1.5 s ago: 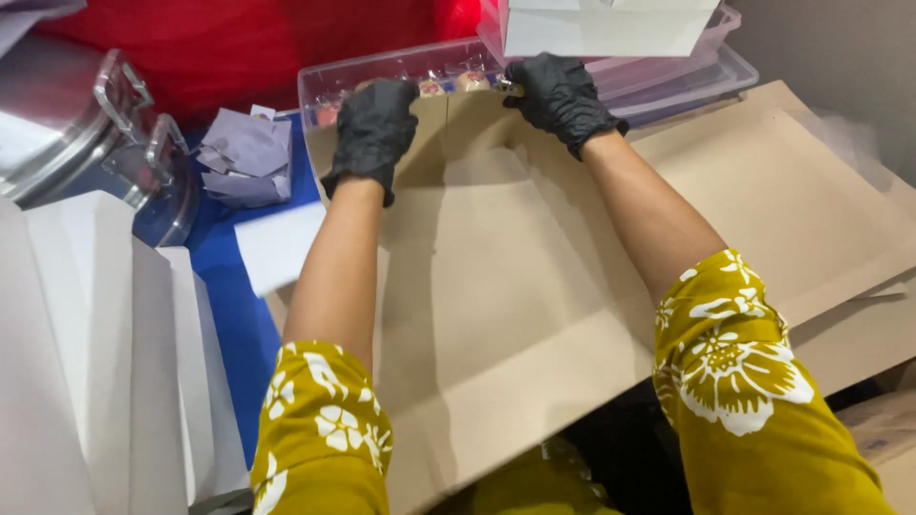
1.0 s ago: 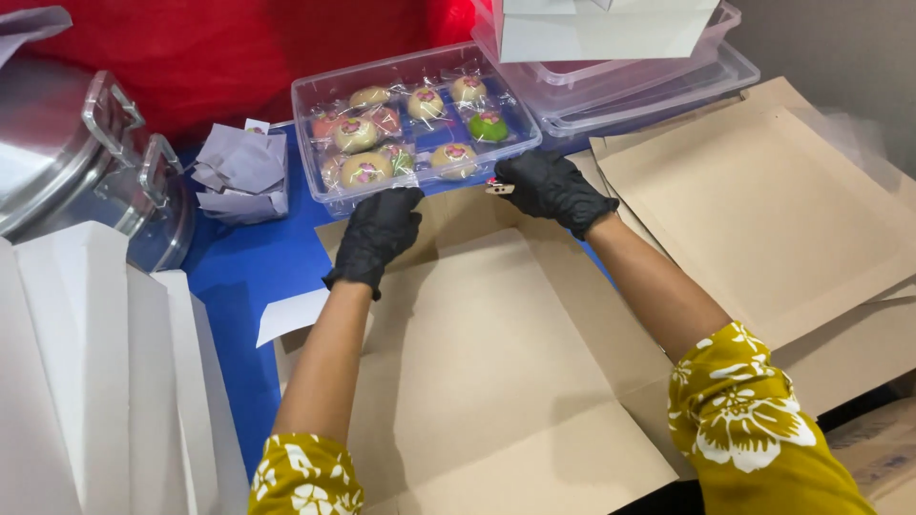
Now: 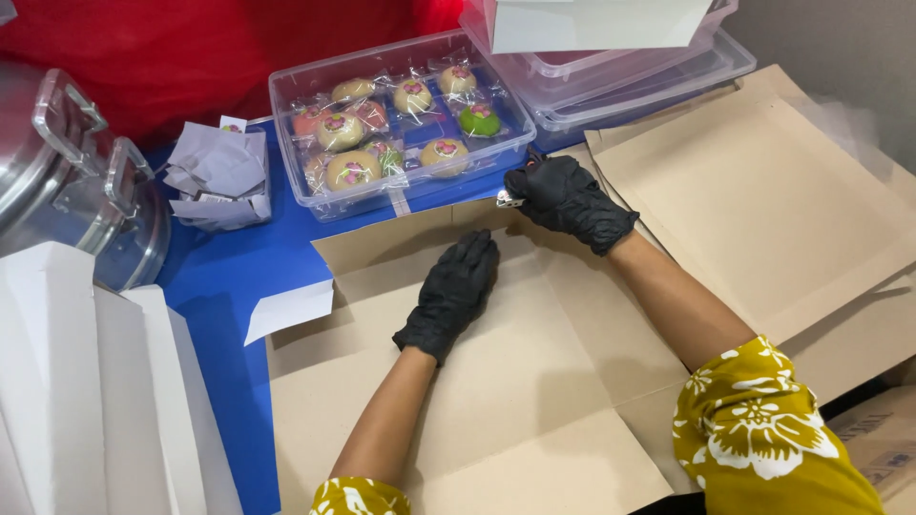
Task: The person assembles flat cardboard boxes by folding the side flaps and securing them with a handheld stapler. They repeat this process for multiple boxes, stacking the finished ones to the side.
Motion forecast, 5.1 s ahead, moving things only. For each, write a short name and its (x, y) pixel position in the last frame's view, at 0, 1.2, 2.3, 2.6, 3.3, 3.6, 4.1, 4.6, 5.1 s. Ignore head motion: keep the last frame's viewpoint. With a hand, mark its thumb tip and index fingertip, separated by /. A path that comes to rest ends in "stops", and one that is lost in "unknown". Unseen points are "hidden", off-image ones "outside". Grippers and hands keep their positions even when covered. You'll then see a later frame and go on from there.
brown and white folding cardboard box: (472, 372) (453, 360) (450, 352) (454, 353) (451, 351) (449, 355) (450, 349) stops
small red and metal stapler: (511, 199) (494, 200) (502, 182) (499, 185) (491, 188) (464, 204) (550, 131) (490, 155) (504, 150)
left hand: (492, 277)/(495, 246) (450, 200)/(448, 186) (449, 218)/(443, 198) (454, 222)/(447, 208) (441, 220)/(439, 211) (442, 223)/(438, 216) (439, 209)/(435, 210) (434, 204)/(435, 206) (443, 205)/(436, 209)
right hand: (517, 204)/(510, 184) (496, 212)/(489, 195) (484, 208)/(486, 185) (493, 195)/(495, 185) (470, 204)/(465, 184) (465, 209)/(463, 197) (550, 87)/(536, 122) (469, 176)/(461, 151) (492, 173)/(484, 151)

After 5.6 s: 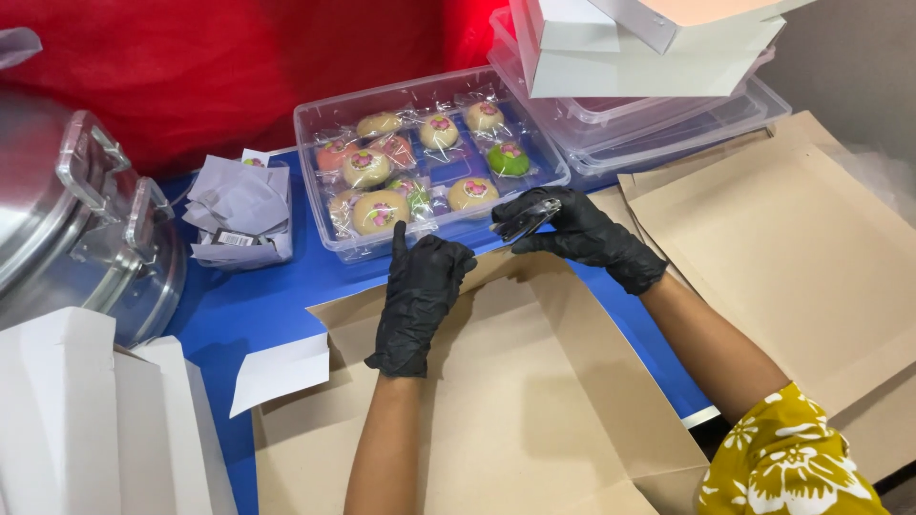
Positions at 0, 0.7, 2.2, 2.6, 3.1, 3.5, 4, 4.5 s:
small red and metal stapler: (527, 219) (499, 228) (490, 229) (488, 231) (485, 236) (486, 232) stops
left hand: (474, 259)/(469, 260) (478, 263)/(469, 258) (465, 266)/(454, 251) (490, 270)/(469, 219) (500, 262)/(470, 229) (496, 263)/(473, 238) (461, 262)/(464, 234) (467, 261)/(466, 237)
right hand: (511, 251)/(501, 220) (483, 252)/(485, 240) (469, 257)/(471, 241) (471, 255)/(474, 238) (470, 258)/(476, 249) (468, 258)/(481, 246) (472, 253)/(486, 243) (475, 250)/(482, 245)

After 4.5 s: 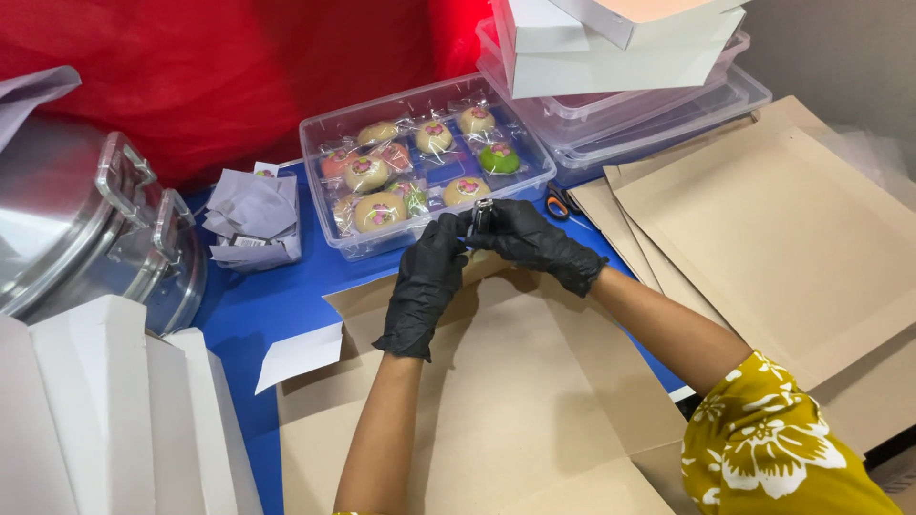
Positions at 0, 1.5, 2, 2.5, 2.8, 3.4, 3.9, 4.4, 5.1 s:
brown and white folding cardboard box: (487, 401) (514, 396) (509, 407) (518, 400) (520, 403) (520, 404) (522, 401) (498, 401) (502, 415)
small red and metal stapler: (479, 219) (544, 214) (562, 208) (559, 214) (556, 219) (546, 222) (567, 169) (571, 272) (565, 281)
left hand: (461, 252)/(459, 229) (411, 241)/(416, 214) (333, 320)/(341, 293) (370, 267)/(360, 266) (398, 260)/(383, 256) (430, 259)/(425, 233) (424, 259)/(426, 240) (397, 269)/(403, 239) (494, 264)/(507, 252)
right hand: (465, 239)/(471, 235) (546, 226)/(545, 205) (556, 221)/(563, 194) (552, 223)/(557, 199) (554, 228)/(555, 208) (547, 232)/(546, 209) (561, 187)/(571, 174) (562, 307)/(558, 276) (565, 311)/(551, 294)

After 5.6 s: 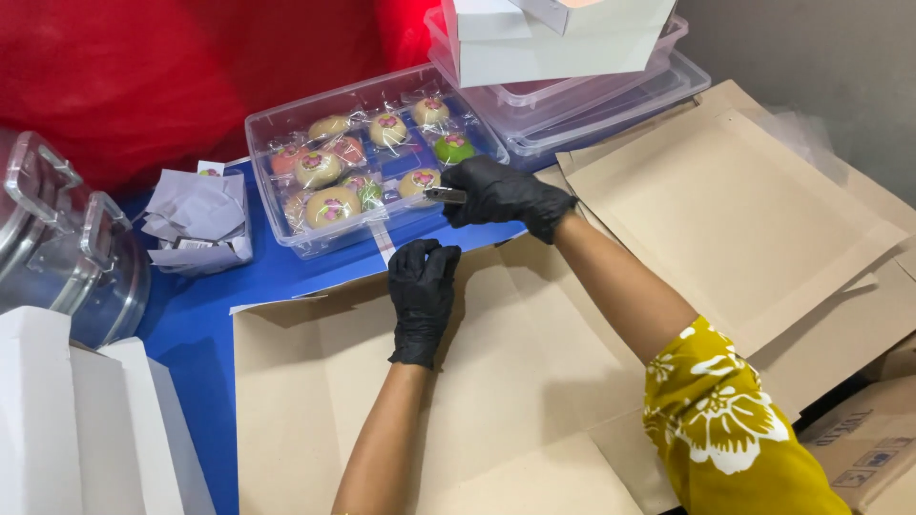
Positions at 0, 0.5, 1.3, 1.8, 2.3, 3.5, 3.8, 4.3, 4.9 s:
brown and white folding cardboard box: (465, 401) (452, 390) (456, 387) (451, 390) (450, 385) (466, 396) (470, 391) (466, 390) (454, 393)
small red and metal stapler: (447, 195) (440, 219) (448, 241) (509, 143) (556, 194) (484, 232) (478, 218) (473, 223) (494, 211)
left hand: (453, 254)/(453, 252) (453, 250)/(435, 242) (459, 250)/(444, 249) (461, 244)/(444, 251) (456, 236)/(449, 238) (461, 235)/(464, 226) (472, 233)/(460, 220) (462, 228)/(460, 228) (436, 237)/(431, 229)
right hand: (447, 220)/(444, 209) (446, 242)/(438, 231) (459, 244)/(441, 219) (513, 155)/(506, 137) (548, 218)/(546, 203) (484, 231)/(475, 217) (478, 222)/(478, 206) (471, 225)/(470, 210) (489, 222)/(492, 208)

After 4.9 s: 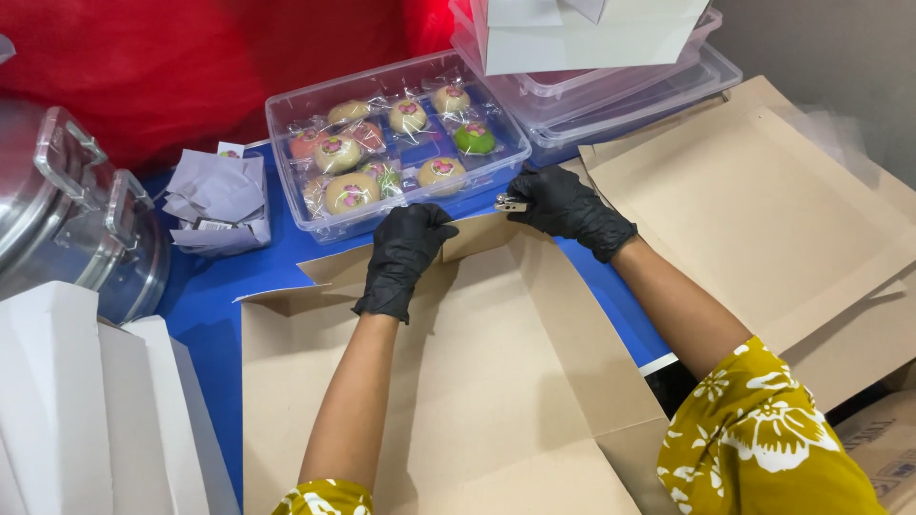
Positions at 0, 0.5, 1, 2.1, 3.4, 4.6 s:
small red and metal stapler: (512, 205) (492, 217) (486, 213) (457, 289) (483, 210) (518, 168)
right hand: (507, 216)/(510, 201) (498, 222)/(496, 207) (485, 222)/(488, 202) (465, 293)/(456, 281) (483, 220)/(485, 204) (500, 194)/(497, 160)

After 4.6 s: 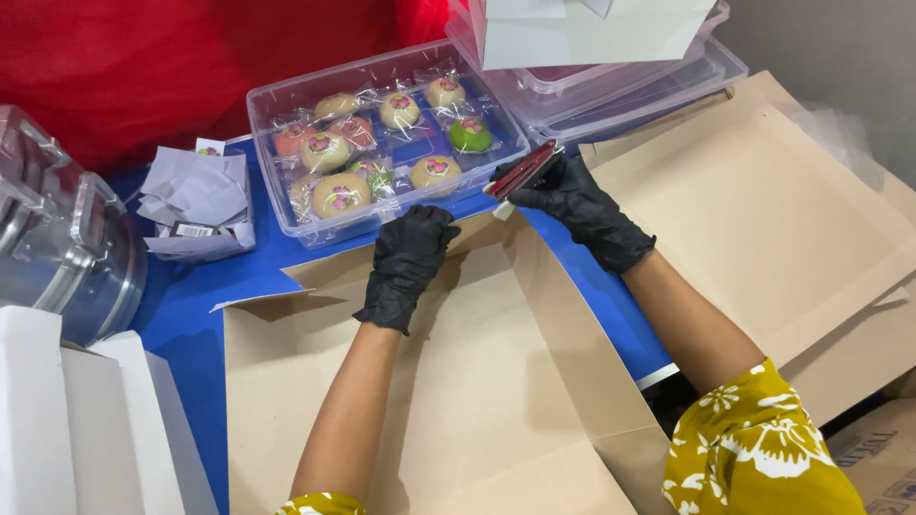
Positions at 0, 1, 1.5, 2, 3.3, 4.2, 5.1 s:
small red and metal stapler: (524, 173) (501, 191) (490, 193) (470, 195) (467, 195) (471, 195) (534, 138)
left hand: (459, 228)/(447, 226) (458, 231)/(449, 226) (456, 229)/(452, 219) (443, 231)/(440, 219) (467, 237)/(457, 189) (469, 212)/(462, 203) (458, 225)/(464, 189)
right hand: (505, 201)/(502, 164) (488, 215)/(486, 202) (474, 217)/(473, 207) (456, 217)/(458, 209) (458, 218)/(463, 209) (461, 215)/(465, 208) (518, 155)/(514, 139)

